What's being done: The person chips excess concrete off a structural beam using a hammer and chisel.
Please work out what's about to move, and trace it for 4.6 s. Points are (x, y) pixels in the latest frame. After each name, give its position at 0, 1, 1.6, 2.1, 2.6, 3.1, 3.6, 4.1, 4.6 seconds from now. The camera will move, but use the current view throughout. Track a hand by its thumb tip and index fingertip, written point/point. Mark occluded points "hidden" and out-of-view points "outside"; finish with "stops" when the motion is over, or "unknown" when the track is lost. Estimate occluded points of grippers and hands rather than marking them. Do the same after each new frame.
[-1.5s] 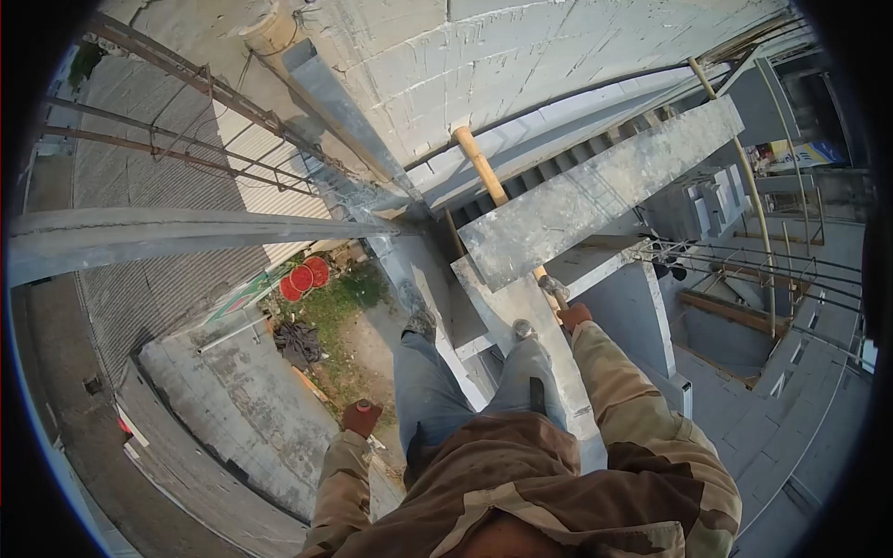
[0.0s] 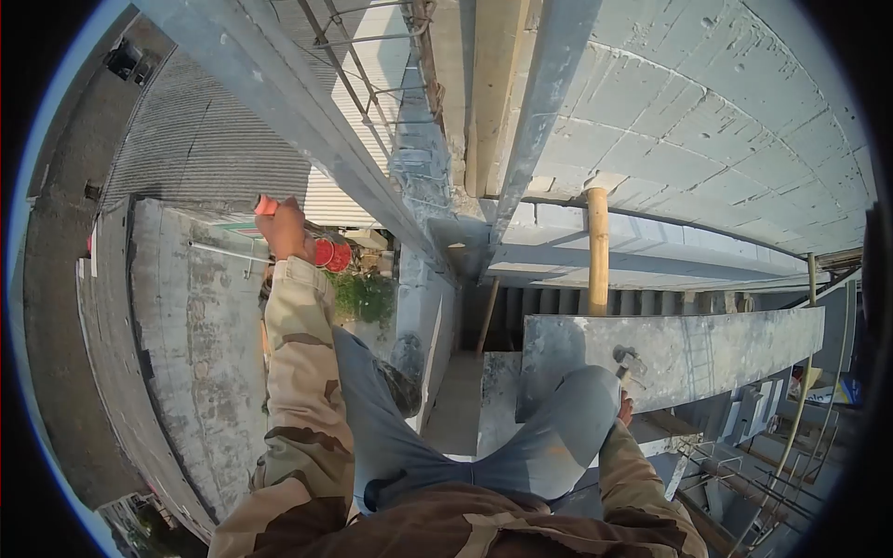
wooden-handled hammer: (627, 377) (644, 369) (460, 293) (349, 236) (322, 194) (304, 188) (320, 195) (318, 192) (322, 185)
chisel with orange grip: (271, 209) (342, 214) (361, 200) (363, 194) (362, 193) (359, 195) (366, 196) (364, 198) (373, 188)
left hand: (287, 196)/(272, 200) (343, 203)/(339, 210) (367, 198)/(360, 196) (367, 193)/(361, 190) (371, 194)/(368, 191) (365, 194)/(362, 193) (374, 195)/(368, 192) (370, 197)/(367, 193) (378, 192)/(372, 186)
right hand: (609, 381)/(619, 388) (642, 385)/(642, 395) (455, 310)/(463, 313) (351, 252)/(359, 260) (327, 202)/(337, 197) (310, 194)/(321, 188) (324, 200)/(332, 192) (319, 197)/(332, 191) (325, 195)/(340, 189)

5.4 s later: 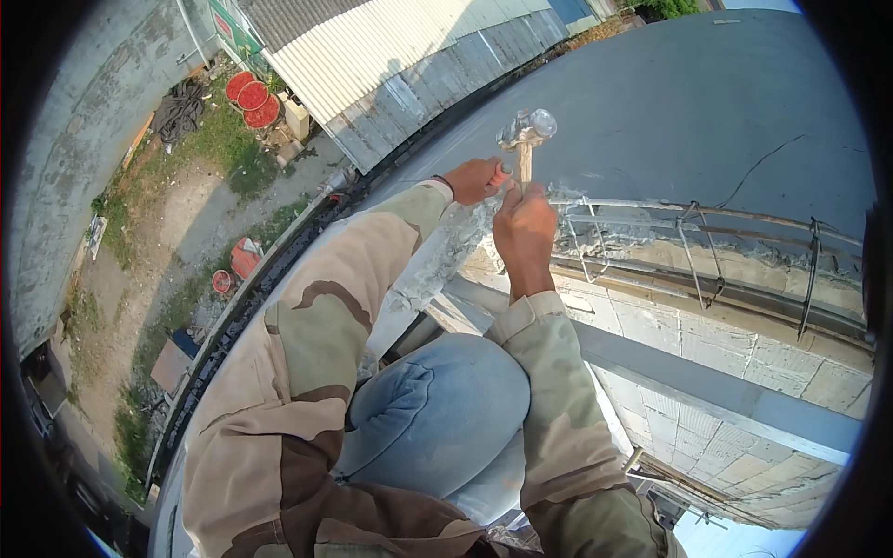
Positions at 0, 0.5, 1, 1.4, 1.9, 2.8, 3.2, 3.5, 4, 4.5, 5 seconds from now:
wooden-handled hammer: (525, 167) (510, 224) (439, 329) (469, 247) (497, 186) (480, 224) (488, 231) (519, 209) (529, 160) (509, 150) (523, 121)
chisel with orange grip: (497, 179) (483, 205) (465, 167) (461, 168) (467, 182) (455, 194) (450, 199) (443, 161) (489, 152) (487, 172) (471, 145)
left hand: (497, 192)/(495, 178) (478, 212)/(478, 201) (472, 171)/(465, 158) (468, 179)/(465, 165) (467, 194)/(467, 181) (469, 212)/(474, 204) (450, 203)/(455, 188) (451, 169)/(447, 162) (493, 164)/(490, 150) (483, 181)/(485, 169) (482, 159)/(477, 145)
right hand: (509, 187)/(513, 207) (500, 228)/(499, 247) (455, 337)/(451, 347) (462, 266)/(459, 284) (487, 204)/(498, 217) (469, 239)/(477, 251) (478, 237)/(483, 249) (506, 210)/(498, 228) (518, 162)/(512, 186) (501, 148)/(501, 172) (513, 121)/(514, 144)

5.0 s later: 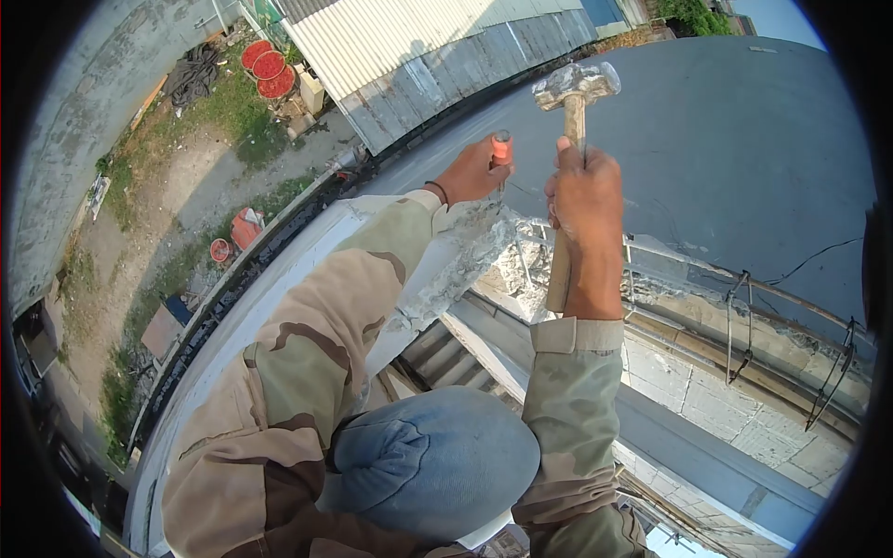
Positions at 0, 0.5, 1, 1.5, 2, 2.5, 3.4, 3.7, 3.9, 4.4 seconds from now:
wooden-handled hammer: (575, 142) (611, 145) (641, 180) (622, 235) (595, 230) (610, 234) (582, 248) (580, 245) stops
chisel with orange grip: (501, 153) (551, 180) (564, 193) (565, 202) (560, 197) (556, 196) (533, 181) (521, 171) (487, 145) (478, 159)
left hand: (512, 172)/(507, 154) (547, 193)/(549, 175) (553, 203)/(562, 190) (555, 212)/(562, 198) (553, 211)/(558, 197) (552, 205)/(555, 192) (531, 196)/(536, 187) (521, 174)/(519, 163) (497, 149)/(489, 138) (492, 159)/(479, 152)
right hand: (564, 140)/(560, 168) (599, 145)/(590, 176) (630, 184)/(611, 209) (601, 241)/(589, 258) (581, 237)/(573, 256) (593, 236)/(581, 256) (570, 246)/(557, 266) (567, 243)/(554, 266) (568, 248)/(554, 270) (562, 245)/(550, 264)

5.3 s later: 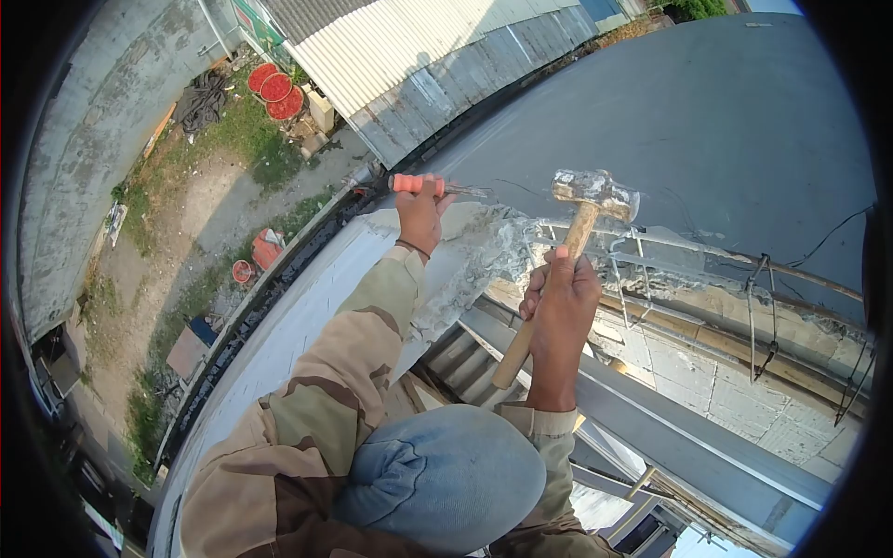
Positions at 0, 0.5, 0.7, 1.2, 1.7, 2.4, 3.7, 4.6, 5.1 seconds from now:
wooden-handled hammer: (573, 243) (569, 248) (566, 245) (559, 240) (603, 208) (583, 251) (546, 238) (483, 251) (463, 297)
chisel with orange grip: (430, 186) (460, 150) (472, 159) (512, 166) (534, 187) (559, 203) (479, 185) (489, 215) (503, 176)
left hand: (431, 178)/(430, 180) (474, 141)/(458, 136) (486, 163)/(473, 151) (517, 183)/(514, 164) (534, 202)/(536, 183) (553, 221)/(559, 203) (487, 198)/(486, 186) (485, 226)/(490, 212) (505, 184)/(506, 173)
right hand: (564, 247)/(551, 270) (563, 248)/(548, 269) (556, 249)/(545, 269) (548, 245)/(538, 262) (585, 212)/(573, 243) (567, 253)/(560, 273) (529, 249)/(525, 263) (472, 285)/(487, 285) (455, 325)/(465, 330)

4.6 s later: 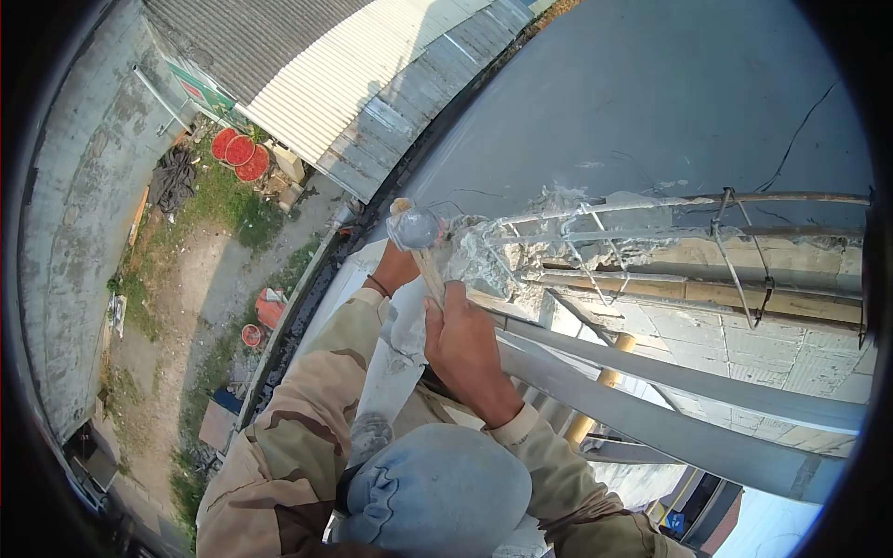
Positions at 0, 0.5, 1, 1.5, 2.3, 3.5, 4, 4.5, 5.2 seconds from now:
wooden-handled hammer: (430, 271) (429, 318) (463, 208) (448, 321) (462, 406) (456, 416) (452, 414) stops
chisel with orange grip: (442, 230) (443, 190) (452, 196) (430, 171) (420, 171) (378, 195) (393, 208) (397, 209) (379, 201)
left hand: (441, 242)/(442, 227) (448, 197)/(445, 186) (458, 211)/(458, 202) (438, 179)/(433, 170) (431, 176)/(425, 169) (383, 183)/(369, 191) (397, 200)/(384, 205) (411, 196)/(394, 205) (391, 196)/(379, 203)
right hand: (427, 306)/(443, 302) (427, 346)/(439, 349) (456, 218)/(465, 231) (441, 346)/(449, 349) (438, 416)/(450, 409) (441, 422)/(454, 415) (444, 423)/(456, 415) (445, 412)/(457, 404) (447, 413)/(459, 406)

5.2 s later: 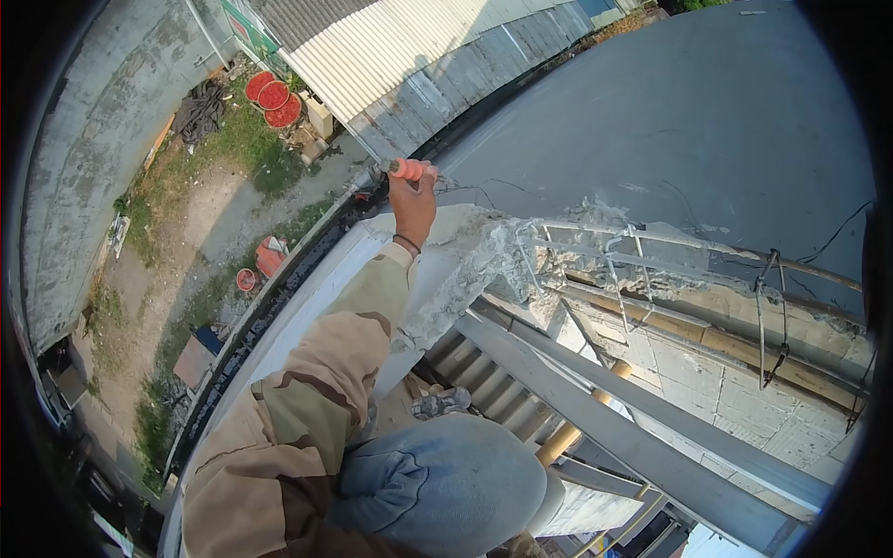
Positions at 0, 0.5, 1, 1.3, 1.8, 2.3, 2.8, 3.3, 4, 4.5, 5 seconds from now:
wooden-handled hammer: (442, 406) (429, 407) (438, 383) (457, 336) (550, 237) (523, 262) (539, 238) (506, 221) (527, 229) (525, 219) (518, 250)
chisel with orange grip: (417, 172) (473, 198) (474, 208) (487, 212) (495, 212) (466, 198) (483, 204) (481, 207) (484, 208) (477, 205) (483, 212)
left hand: (431, 170)/(418, 173) (473, 212)/(475, 203) (475, 223)/(480, 197) (487, 229)/(491, 207) (496, 230)/(496, 211) (475, 214)/(474, 203) (477, 218)/(485, 206) (485, 223)/(487, 207) (474, 219)/(486, 211) (477, 222)/(480, 207) (481, 226)/(486, 214)
right hand: (442, 406)/(454, 401) (434, 404)/(447, 398) (429, 412)/(442, 407) (447, 365)/(457, 364) (520, 246)/(524, 260) (502, 283)/(500, 294) (512, 260)/(511, 275) (502, 240)/(513, 256) (503, 251)/(510, 270) (499, 238)/(506, 254) (503, 265)/(505, 281)

